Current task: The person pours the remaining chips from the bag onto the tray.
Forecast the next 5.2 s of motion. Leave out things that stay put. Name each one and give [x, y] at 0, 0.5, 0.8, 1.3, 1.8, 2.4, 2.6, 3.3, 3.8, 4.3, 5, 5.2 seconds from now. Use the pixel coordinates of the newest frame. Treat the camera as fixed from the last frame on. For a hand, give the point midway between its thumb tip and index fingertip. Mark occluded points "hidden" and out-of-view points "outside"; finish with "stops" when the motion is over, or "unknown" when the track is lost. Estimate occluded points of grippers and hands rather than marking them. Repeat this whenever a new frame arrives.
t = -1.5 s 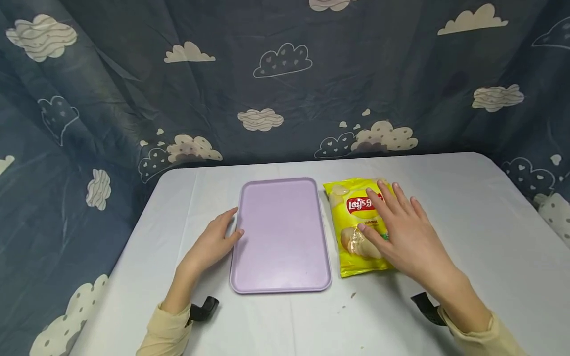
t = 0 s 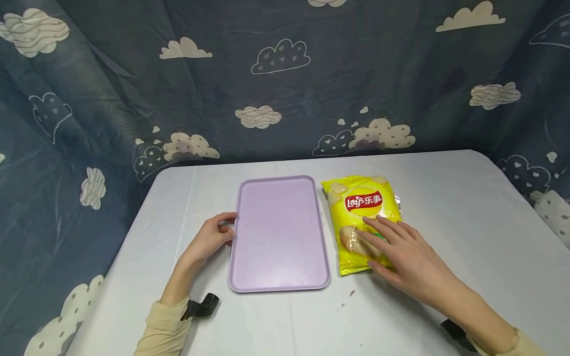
yellow Lay's chip bag: [366, 221] [366, 221] [366, 221] [366, 221] [366, 221] [368, 213] [371, 211] [372, 210] [372, 209] [373, 206] [373, 193] [373, 187]
right hand: [370, 250] [371, 258] [367, 255] [358, 252] [356, 246] [351, 243] [352, 241] [354, 238] [358, 238] [359, 237] [358, 226] [358, 224]

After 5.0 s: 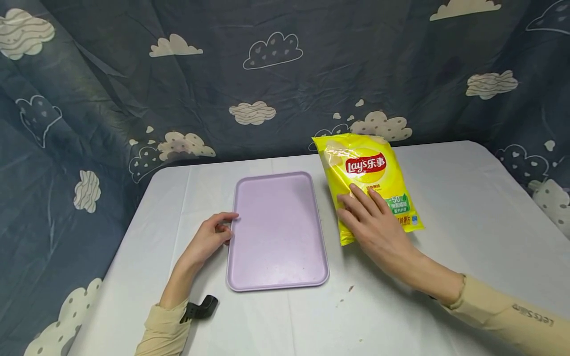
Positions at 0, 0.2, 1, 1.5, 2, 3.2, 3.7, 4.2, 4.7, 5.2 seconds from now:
yellow Lay's chip bag: [369, 188] [368, 182] [361, 172] [350, 172] [337, 170] [324, 162] [310, 164] [303, 165] [296, 165] [295, 164]
right hand: [354, 221] [355, 219] [354, 219] [348, 227] [342, 225] [329, 216] [321, 218] [319, 217] [318, 213] [319, 210]

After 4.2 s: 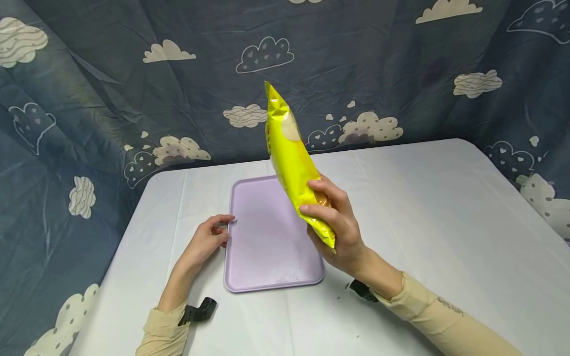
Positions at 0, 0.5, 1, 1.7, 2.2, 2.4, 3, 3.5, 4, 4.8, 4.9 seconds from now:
yellow Lay's chip bag: [295, 164] [289, 164] [287, 164] [287, 166] [284, 167] [283, 166] [281, 168] [282, 169] stops
right hand: [312, 214] [311, 210] [312, 207] [316, 202] [313, 194] [312, 192] [309, 189] [312, 186] [313, 185] [310, 179] [309, 179]

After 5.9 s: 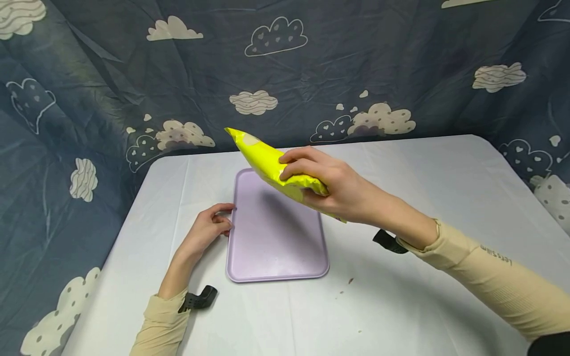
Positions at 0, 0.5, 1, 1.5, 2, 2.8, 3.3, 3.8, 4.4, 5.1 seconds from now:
yellow Lay's chip bag: [284, 173] [282, 174] [281, 179] [280, 179] [279, 175] [283, 184] [281, 185] [286, 189] [293, 186] [294, 185]
right hand: [304, 185] [301, 182] [299, 184] [300, 184] [301, 179] [302, 184] [302, 185] [305, 182] [307, 173] [305, 165]

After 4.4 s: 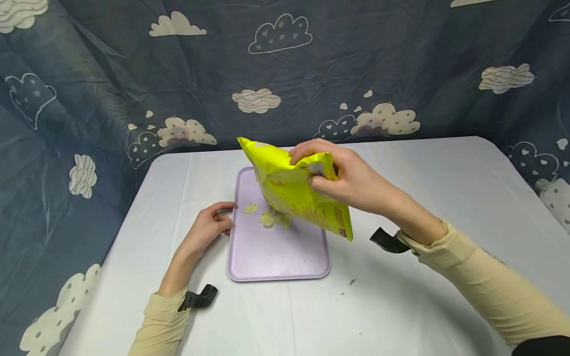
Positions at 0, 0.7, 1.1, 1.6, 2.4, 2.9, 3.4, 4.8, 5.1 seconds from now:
yellow Lay's chip bag: [297, 186] [297, 185] [296, 184] [298, 180] [300, 180] [300, 182] [299, 177] [292, 170] [295, 175]
right hand: [311, 172] [309, 165] [308, 165] [308, 161] [300, 157] [303, 162] [299, 153] [281, 142] [281, 146]

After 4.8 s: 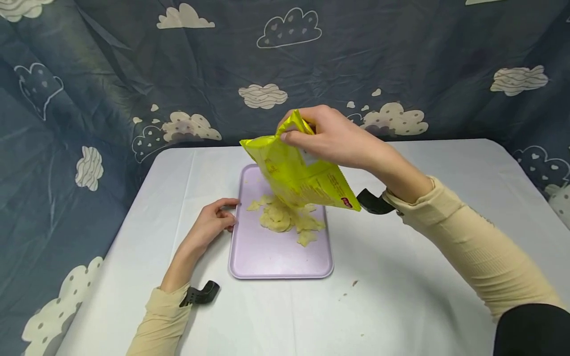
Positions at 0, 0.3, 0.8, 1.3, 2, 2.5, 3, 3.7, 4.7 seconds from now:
yellow Lay's chip bag: [300, 169] [302, 174] [301, 173] [309, 162] [335, 140] [363, 152] [385, 184] [380, 201] [378, 207]
right hand: [290, 139] [289, 145] [295, 142] [316, 158] [339, 174] [355, 189] [363, 210] [356, 225] [343, 239]

